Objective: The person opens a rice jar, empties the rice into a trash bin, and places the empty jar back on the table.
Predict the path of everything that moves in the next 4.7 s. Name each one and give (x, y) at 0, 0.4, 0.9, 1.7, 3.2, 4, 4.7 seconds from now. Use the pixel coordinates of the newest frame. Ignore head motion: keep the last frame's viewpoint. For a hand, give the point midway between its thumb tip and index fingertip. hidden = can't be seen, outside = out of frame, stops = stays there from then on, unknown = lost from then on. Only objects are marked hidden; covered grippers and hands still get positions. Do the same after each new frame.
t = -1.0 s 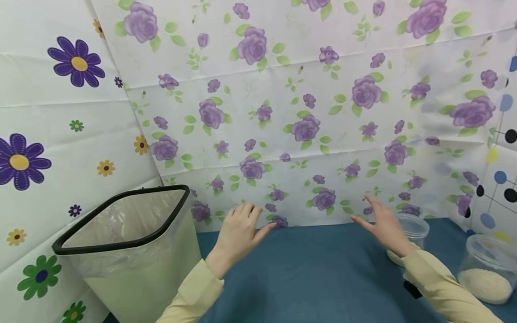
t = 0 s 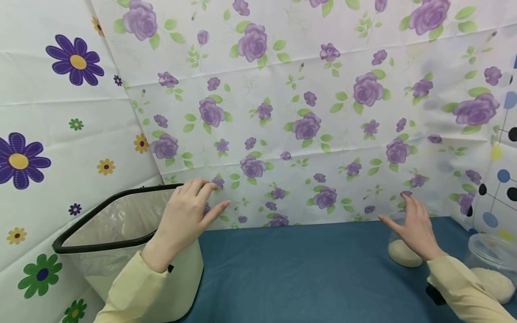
pale green trash bin with black rim: (136, 253) (136, 253) (136, 253) (136, 253) (151, 248) (173, 241) (191, 235)
small clear rice jar: (406, 241) (406, 241) (406, 241) (406, 241) (404, 240) (393, 236) (379, 232)
clear round jar lid: (408, 223) (408, 223) (408, 223) (408, 223) (407, 224) (396, 219) (382, 214)
left hand: (220, 196) (199, 189) (159, 190) (114, 208) (90, 232) (116, 223) (139, 215)
right hand: (386, 203) (392, 207) (401, 212) (408, 221) (404, 229) (393, 224) (378, 217)

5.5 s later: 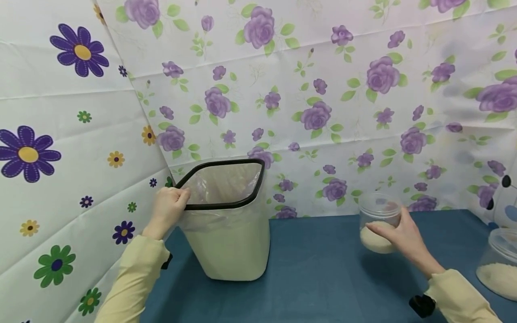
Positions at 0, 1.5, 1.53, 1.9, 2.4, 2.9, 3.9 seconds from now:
pale green trash bin with black rim: (226, 221) (279, 209) (279, 209) (285, 207) (294, 204) (306, 203) (319, 200)
small clear rice jar: (380, 224) (372, 229) (372, 229) (375, 230) (364, 235) (353, 241) (338, 247)
clear round jar lid: (380, 204) (372, 208) (373, 207) (375, 208) (364, 214) (352, 220) (335, 226)
left hand: (181, 197) (243, 184) (244, 184) (252, 182) (263, 180) (275, 179) (291, 178)
right hand: (376, 210) (364, 214) (365, 214) (367, 216) (357, 221) (345, 227) (330, 232)

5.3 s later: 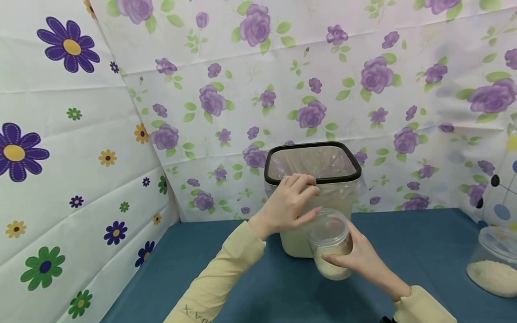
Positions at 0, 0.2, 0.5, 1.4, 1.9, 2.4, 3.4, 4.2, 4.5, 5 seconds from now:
small clear rice jar: (331, 247) (332, 249) (332, 251) (333, 253) (333, 251) (334, 251) (331, 256) stops
clear round jar lid: (327, 226) (328, 228) (329, 230) (329, 231) (329, 229) (330, 230) (324, 238) (330, 237) (330, 240) (327, 241)
left hand: (316, 201) (331, 222) (340, 232) (340, 229) (339, 224) (335, 219) (324, 224) (340, 242) stops
right hand: (323, 232) (323, 231) (324, 232) (323, 232) (322, 231) (322, 230) (318, 241) stops

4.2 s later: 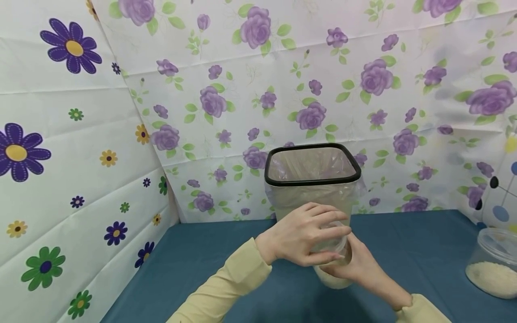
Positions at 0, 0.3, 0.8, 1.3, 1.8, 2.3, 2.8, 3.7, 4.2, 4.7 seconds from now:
left hand: (340, 243) (341, 246) (340, 243) (337, 235) (334, 227) (327, 223) (329, 220) (338, 237) stops

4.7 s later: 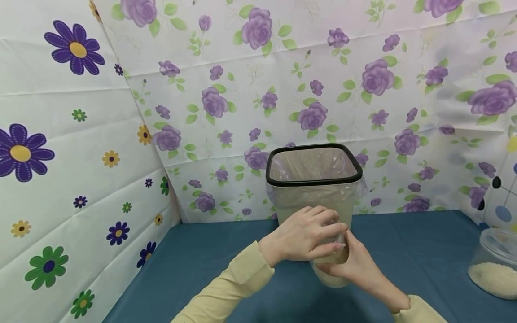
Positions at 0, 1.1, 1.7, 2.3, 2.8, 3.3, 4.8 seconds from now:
left hand: (339, 236) (333, 223) (329, 222) (323, 218) (328, 235) (333, 244) (333, 230)

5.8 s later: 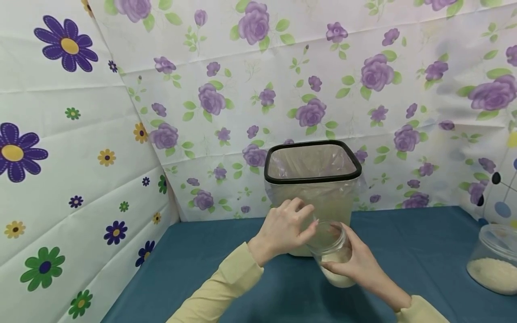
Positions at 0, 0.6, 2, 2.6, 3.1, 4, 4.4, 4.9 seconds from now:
small clear rice jar: (333, 256) (339, 253) (346, 251) (346, 252) (354, 248) (364, 243) (368, 243) (373, 241)
clear round jar lid: (302, 228) (291, 236) (284, 272) (280, 277) (278, 280) stops
left hand: (310, 215) (300, 224) (295, 270) (292, 276) (291, 279) (293, 279) (292, 266) (273, 234)
right hand: (321, 238) (328, 237) (335, 236) (336, 236) (342, 234) (352, 229) (356, 228) (361, 226)

